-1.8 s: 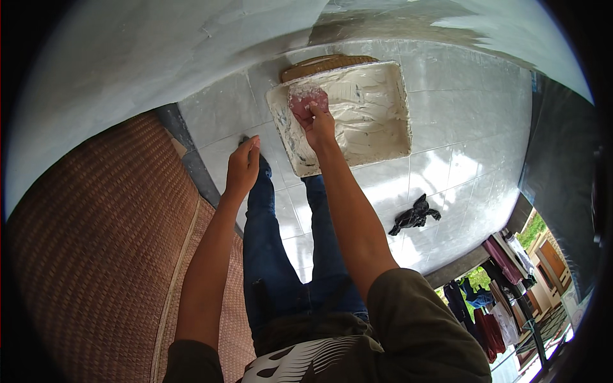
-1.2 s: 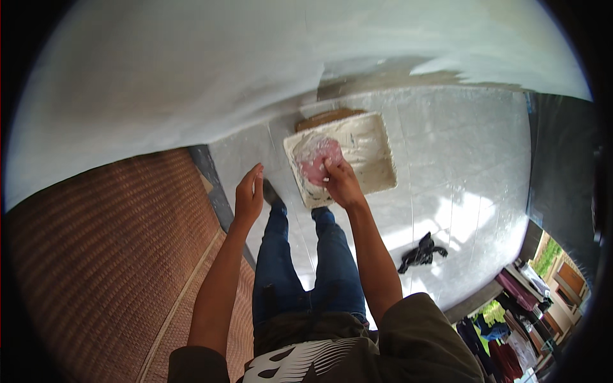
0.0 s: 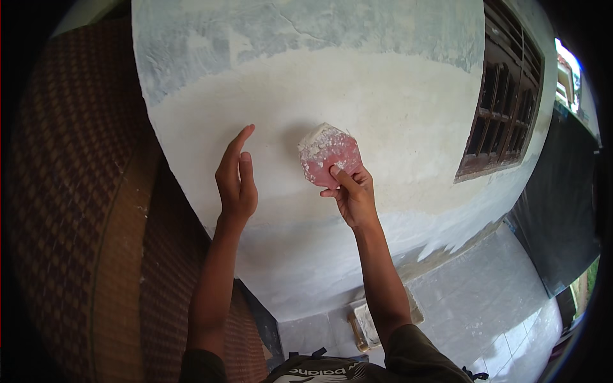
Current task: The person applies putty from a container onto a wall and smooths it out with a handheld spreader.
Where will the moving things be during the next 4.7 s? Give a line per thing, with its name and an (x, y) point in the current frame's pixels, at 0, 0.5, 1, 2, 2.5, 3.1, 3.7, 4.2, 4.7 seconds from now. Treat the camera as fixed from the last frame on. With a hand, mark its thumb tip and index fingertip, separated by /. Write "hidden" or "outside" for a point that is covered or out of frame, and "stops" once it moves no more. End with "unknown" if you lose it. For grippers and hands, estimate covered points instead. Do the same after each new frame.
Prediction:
red putty spreader: (329, 156) (265, 88) outside (145, 9) (148, 23) (133, 4) outside outside outside
left hand: (245, 153)/(249, 129) (180, 114)/(184, 93) (145, 74)/(144, 58) (164, 56)/(150, 40) stops
right hand: (334, 168)/(329, 159) (268, 98)/(268, 88) outside (161, 6)/(161, 1) (157, 23)/(155, 17) (148, 6)/(145, 0) outside stops

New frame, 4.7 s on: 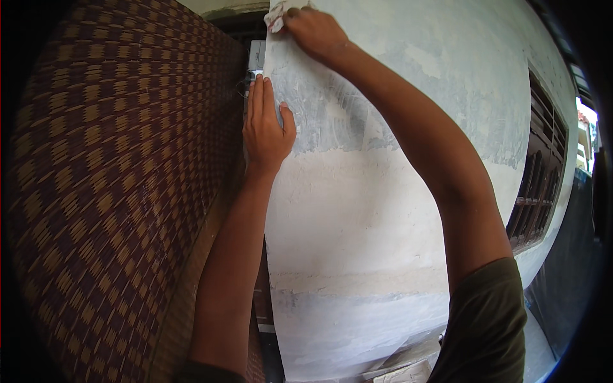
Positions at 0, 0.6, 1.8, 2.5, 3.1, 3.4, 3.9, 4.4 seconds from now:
red putty spreader: (278, 18) (268, 39) (251, 21) (266, 41) (261, 73) (267, 41) (252, 38) (252, 53)
right hand: (291, 30)/(288, 21) (283, 49)/(278, 41) (268, 38)/(267, 33) (282, 51)/(279, 43) (280, 80)/(272, 70) (277, 54)/(276, 45) (264, 52)/(264, 46) (267, 61)/(264, 55)

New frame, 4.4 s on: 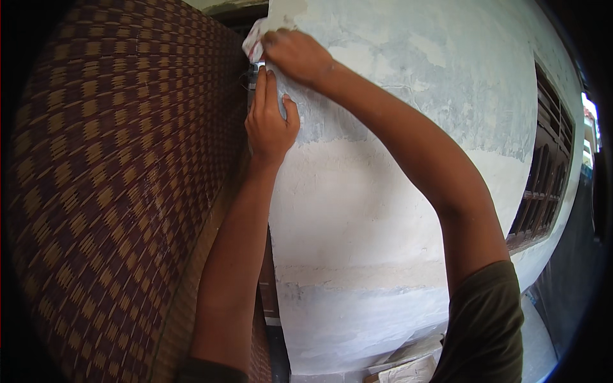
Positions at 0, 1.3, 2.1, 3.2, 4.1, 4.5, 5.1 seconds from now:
red putty spreader: (256, 42) (279, 3) (238, 31) (286, 5) outside (261, 16) (283, 9)
right hand: (271, 50)/(268, 44) (290, 14)/(293, 12) (259, 44)/(255, 38) (294, 16)/(294, 14) (287, 11)/(289, 8) (282, 30)/(278, 25) (296, 18)/(297, 16)

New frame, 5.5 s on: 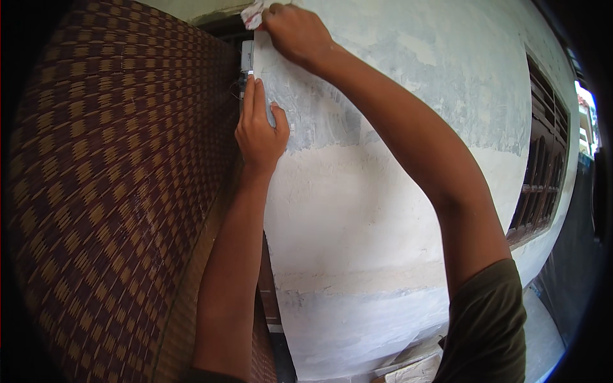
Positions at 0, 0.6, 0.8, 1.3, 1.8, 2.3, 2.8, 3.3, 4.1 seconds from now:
red putty spreader: (255, 15) (244, 44) (232, 41) (232, 34) (276, 62) (440, 165) (475, 296) (456, 350) outside
left hand: (270, 106)/(259, 81) (270, 106)/(258, 83) (269, 107)/(257, 82) (267, 107)/(256, 83) (267, 104)/(256, 79) (352, 173)/(340, 143) (438, 292)/(438, 276) (432, 338)/(432, 329) (385, 371)/(385, 366)
right hand: (268, 30)/(266, 25) (258, 57)/(255, 51) (251, 55)/(249, 49) (253, 48)/(253, 44) (284, 75)/(279, 66) (451, 170)/(433, 169) (478, 297)/(472, 298) (458, 350)/(454, 350) outside

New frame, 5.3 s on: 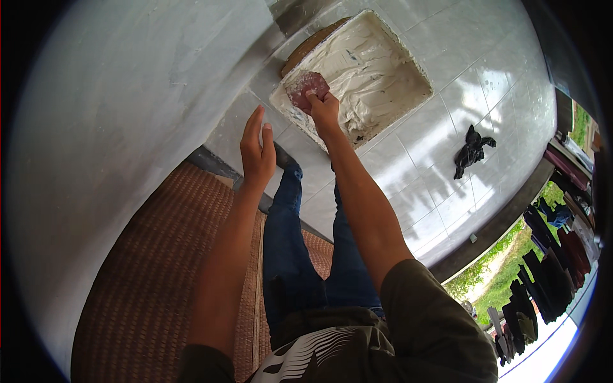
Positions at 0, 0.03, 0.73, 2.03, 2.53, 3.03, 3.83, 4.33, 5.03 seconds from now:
left hand: (266, 125)/(262, 108) (266, 125)/(262, 108) (188, 146)/(167, 100) unknown
right hand: (308, 91)/(307, 90) (307, 91)/(306, 89) (330, 97)/(316, 84) unknown

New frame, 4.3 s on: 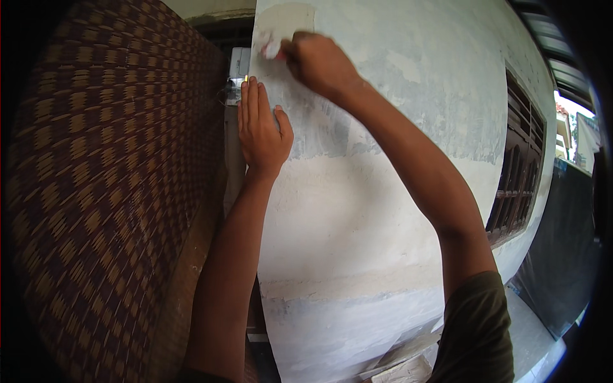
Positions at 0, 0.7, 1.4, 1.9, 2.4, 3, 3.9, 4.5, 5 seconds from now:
red putty spreader: (273, 47) (300, 18) (265, 71) (252, 64) (272, 40) (279, 16) (290, 20) (303, 26) (290, 28)
right hand: (293, 54)/(288, 51) (310, 23)/(311, 25) (284, 81)/(280, 81) (276, 68)/(272, 65) (295, 55)/(291, 52) (294, 26)/(287, 24) (306, 29)/(302, 28) (316, 35)/(315, 34) (297, 37)/(301, 36)

